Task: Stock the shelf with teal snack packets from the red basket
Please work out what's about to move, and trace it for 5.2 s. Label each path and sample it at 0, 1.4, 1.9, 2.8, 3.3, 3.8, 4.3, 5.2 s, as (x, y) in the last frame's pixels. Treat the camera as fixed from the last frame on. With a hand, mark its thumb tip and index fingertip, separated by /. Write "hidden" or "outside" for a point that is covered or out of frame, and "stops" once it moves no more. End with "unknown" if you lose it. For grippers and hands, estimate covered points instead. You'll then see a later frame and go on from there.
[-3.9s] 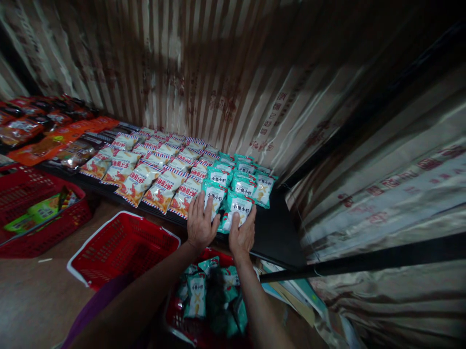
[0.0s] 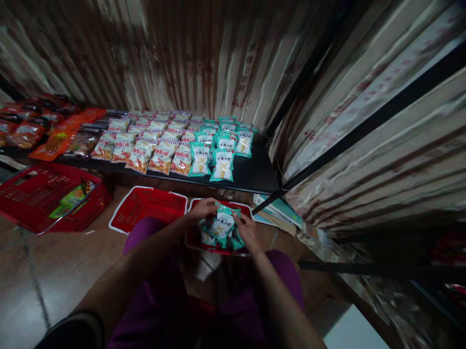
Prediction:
teal snack packet: (224, 222) (225, 233) (217, 227) (223, 215) (231, 219) (236, 213) (233, 214) (240, 219)
left hand: (220, 206)/(220, 208) (229, 233)/(227, 222) (220, 223)/(217, 218) (219, 208)/(214, 208) (217, 205)/(213, 205) (230, 233)/(224, 230) (214, 211)/(213, 197) (233, 191)/(232, 190)

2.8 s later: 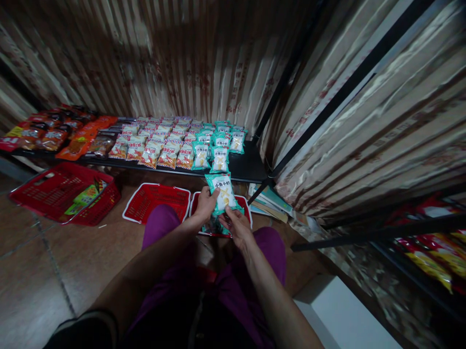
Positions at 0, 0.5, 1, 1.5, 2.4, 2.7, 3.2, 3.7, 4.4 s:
teal snack packet: (222, 194) (229, 195) (232, 191) (230, 192) (235, 193) (241, 194) (232, 197) (238, 208) (243, 196)
left hand: (219, 188)/(215, 190) (217, 185)/(214, 187) (228, 206)/(224, 205) (215, 191)/(214, 181) (229, 174)/(228, 173) (230, 175)/(227, 176) (222, 176)/(221, 181) (231, 184)/(229, 189) (239, 211)/(233, 210)
right hand: (226, 207)/(229, 213) (229, 211)/(233, 211) (235, 205)/(235, 205) (240, 208)/(241, 208) (245, 213)/(243, 211) (240, 219)/(235, 215) (234, 220)/(232, 214) (255, 188)/(253, 194) (266, 183)/(260, 188)

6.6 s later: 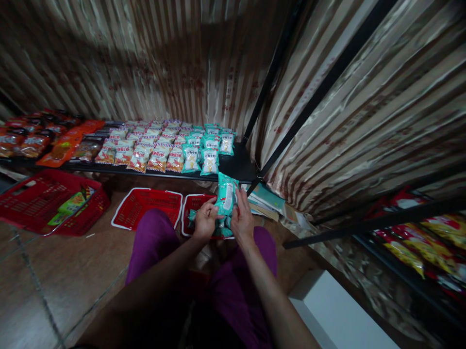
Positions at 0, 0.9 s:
left hand: (221, 206)/(217, 213) (229, 222)/(233, 224)

